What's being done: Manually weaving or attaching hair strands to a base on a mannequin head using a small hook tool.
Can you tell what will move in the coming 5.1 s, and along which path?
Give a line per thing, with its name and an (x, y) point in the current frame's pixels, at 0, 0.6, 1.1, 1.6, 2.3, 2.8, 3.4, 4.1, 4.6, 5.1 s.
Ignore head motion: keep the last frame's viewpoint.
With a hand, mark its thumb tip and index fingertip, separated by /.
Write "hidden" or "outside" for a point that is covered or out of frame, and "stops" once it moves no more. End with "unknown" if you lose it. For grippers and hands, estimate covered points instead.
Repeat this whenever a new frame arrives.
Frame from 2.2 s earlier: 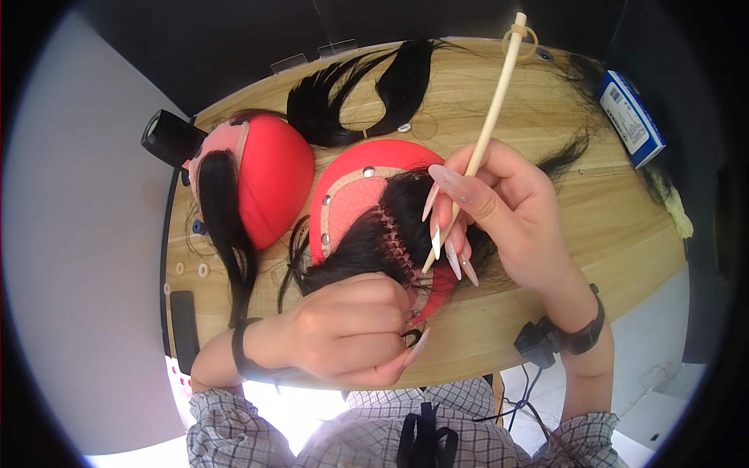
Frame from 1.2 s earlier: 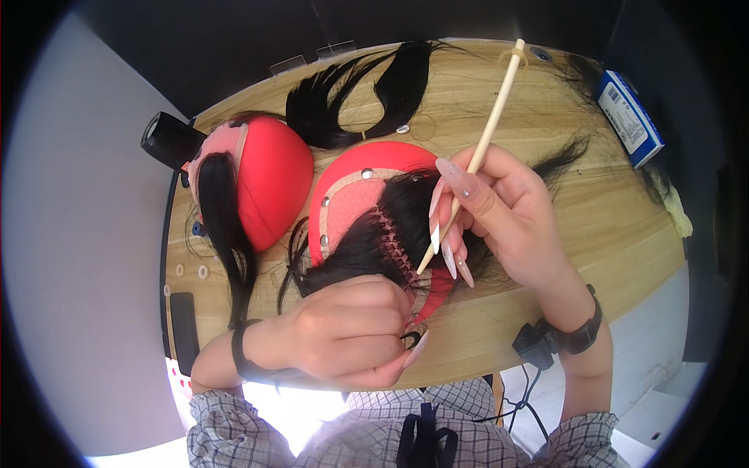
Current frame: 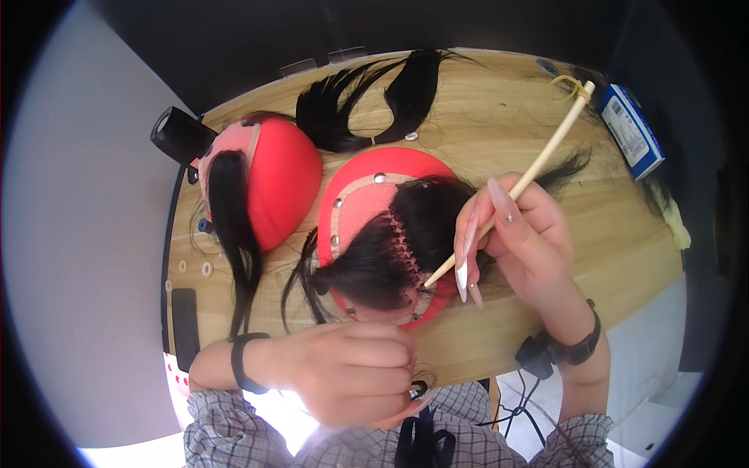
wooden-handled hook tool: (516, 191) (519, 208) (521, 205) (523, 203) (523, 196) (533, 206) (576, 208) (611, 204) (656, 81) hidden
thin lock of black hair: (418, 387) (422, 377) (420, 374) (416, 370) (416, 363) (417, 361) (419, 358) (418, 370) (332, 350) (320, 344)
left hand: (415, 391)/(389, 391) (415, 379)/(390, 381) (422, 374)/(384, 382) (418, 369)/(380, 378) (418, 361)/(387, 370) (419, 358)/(386, 368) (419, 353)/(389, 360) (416, 373)/(382, 377) (395, 338)/(387, 356) (359, 304)/(351, 323)
right hand: (502, 196)/(464, 202) (496, 215)/(468, 238) (490, 234)/(458, 233) (487, 234)/(459, 233) (479, 235)/(481, 227) (487, 237)/(498, 229) (493, 249)/(516, 228) (511, 249)/(540, 215) unknown

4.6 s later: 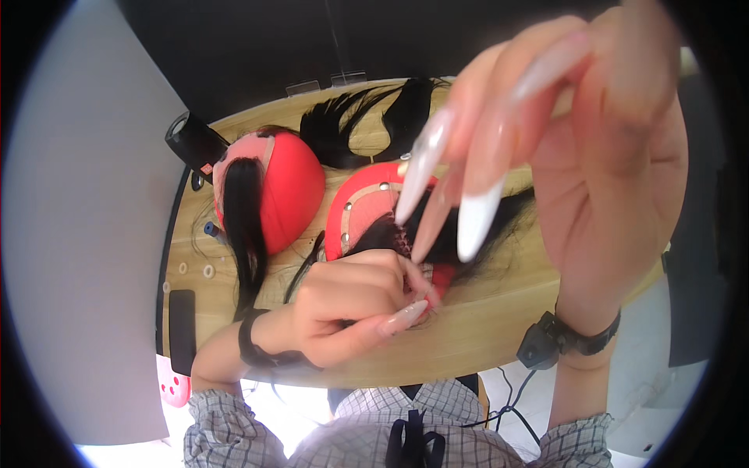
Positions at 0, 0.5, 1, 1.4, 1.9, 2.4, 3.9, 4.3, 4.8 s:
wooden-handled hook tool: (568, 99) (660, 92) (435, 259) (485, 233) (529, 234) (587, 151) (468, 303) (514, 314) (587, 304)
thin lock of black hair: (346, 324) (338, 316) (329, 306) (321, 297) (311, 293) hidden (334, 275) (306, 235) (308, 257)
left hand: (402, 310)/(394, 331) (371, 281)/(363, 300) (341, 292)/(335, 305) (301, 294)/(301, 319) (287, 279)/(298, 319) (393, 294)/(385, 324) (289, 263)/(312, 312) (272, 232)/(314, 269) (322, 249)/(336, 271)
right hand: (607, 70)/(538, 81) (663, 59)/(623, 37) (387, 269)/(374, 248) (396, 222)/(407, 225) (419, 233)/(436, 241) (493, 85)/(480, 111) (405, 285)/(411, 264) (442, 296)/(450, 283) (535, 279)/(542, 282)

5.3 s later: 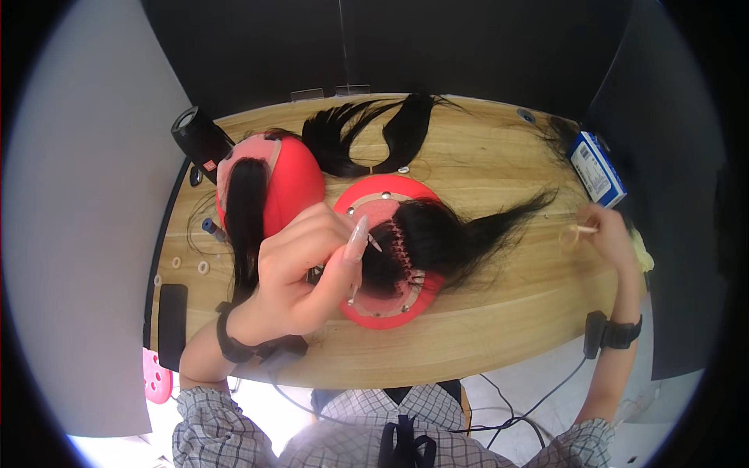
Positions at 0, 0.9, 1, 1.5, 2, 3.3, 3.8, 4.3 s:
wooden-handled hook tool: (584, 229) (455, 304) (459, 304) (519, 201) (541, 138) (571, 128) (549, 139) (469, 304)
thin lock of black hair: (315, 275) (348, 231) (352, 226) (373, 200) (454, 202) (444, 179) (415, 195) (423, 190)
left hand: (352, 246)/(355, 264) (338, 228)/(367, 229) (340, 229)/(363, 240) (283, 215)/(306, 277) (273, 208)/(312, 256) (277, 232)/(310, 277) (311, 239)/(332, 271) (340, 235)/(364, 257)
right hand: (579, 235)/(580, 218) (392, 265)/(352, 188) (392, 260)/(354, 190) (436, 173)/(422, 159) (555, 139)/(542, 111) (539, 129)/(528, 130) (535, 134)/(535, 123) (400, 273)/(367, 219)

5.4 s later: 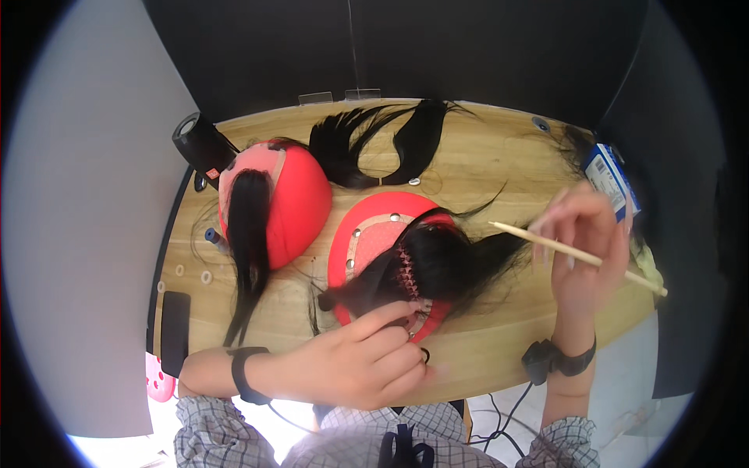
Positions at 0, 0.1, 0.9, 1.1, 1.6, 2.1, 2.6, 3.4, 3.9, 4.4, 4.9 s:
wooden-handled hook tool: (579, 255) (558, 274) (537, 292) (537, 293) (530, 298) (494, 311) (496, 305) (496, 302) (507, 291) (538, 256) (582, 237)
left hand: (427, 372)/(405, 363) (430, 364)/(404, 361) (429, 365)/(395, 367) (426, 364)/(392, 368) (429, 366)/(395, 374) (424, 370)/(400, 374) (427, 376)/(397, 382) (427, 352)/(401, 355) (429, 350)/(404, 357) (429, 367)/(409, 368) (430, 361)/(407, 358)
right hand: (637, 219)/(555, 215) (622, 233)/(527, 272) (586, 260)/(504, 287) (586, 258)/(504, 290) (510, 290)/(488, 298) (446, 330)/(448, 312) (447, 303)/(448, 288) (448, 302)/(448, 284) (462, 285)/(462, 264) (488, 243)/(491, 222) (538, 223)/(536, 200)

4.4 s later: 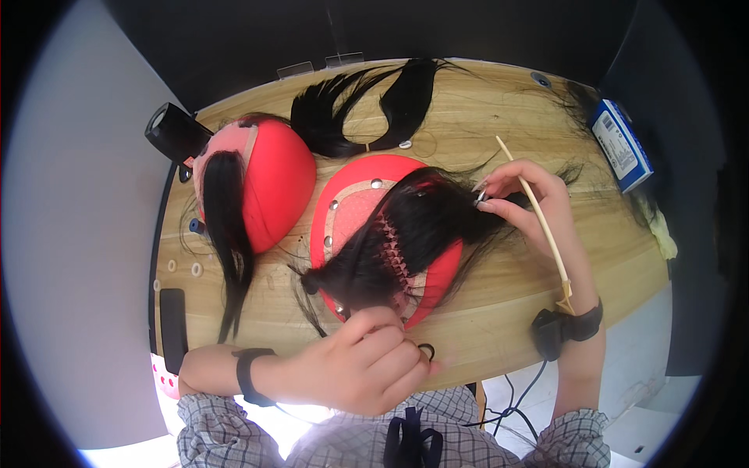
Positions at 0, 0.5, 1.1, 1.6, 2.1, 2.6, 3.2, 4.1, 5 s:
wooden-handled hook tool: (543, 220) (593, 197) (543, 251) (530, 273) (529, 274) (524, 281) (520, 287) (523, 273) (470, 209)
thin lock of black hair: (379, 211) (376, 210) (375, 210) (376, 209) (376, 210) (375, 209) (376, 211) (375, 212) (396, 211)
left hand: (427, 353)/(403, 356) (426, 346)/(400, 345) (425, 338)/(402, 340) (426, 344)/(403, 344) (428, 337)/(401, 342) (423, 339)/(408, 336) (424, 337)/(401, 341) (422, 340)/(406, 336) (410, 342)/(401, 334)
right hand: (486, 208)/(487, 183) (541, 182)/(537, 156) (574, 222)/(507, 239) (485, 276)/(464, 270) (488, 276)/(462, 273) (500, 281)/(457, 279) (451, 286)/(445, 271) (475, 264)/(455, 265) (412, 166)/(396, 153)

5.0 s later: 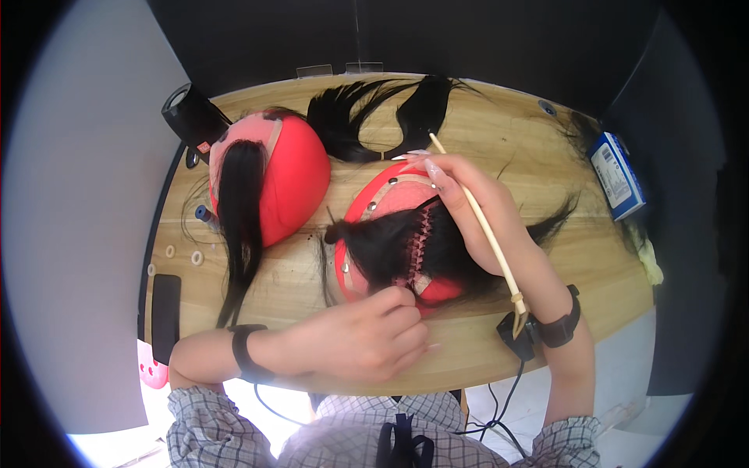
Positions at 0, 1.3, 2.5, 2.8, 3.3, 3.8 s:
wooden-handled hook tool: (483, 222) (521, 285) (525, 288) (520, 284) stops
right hand: (437, 177)/(420, 164) (457, 284)/(456, 284) (450, 281)/(452, 271) stops

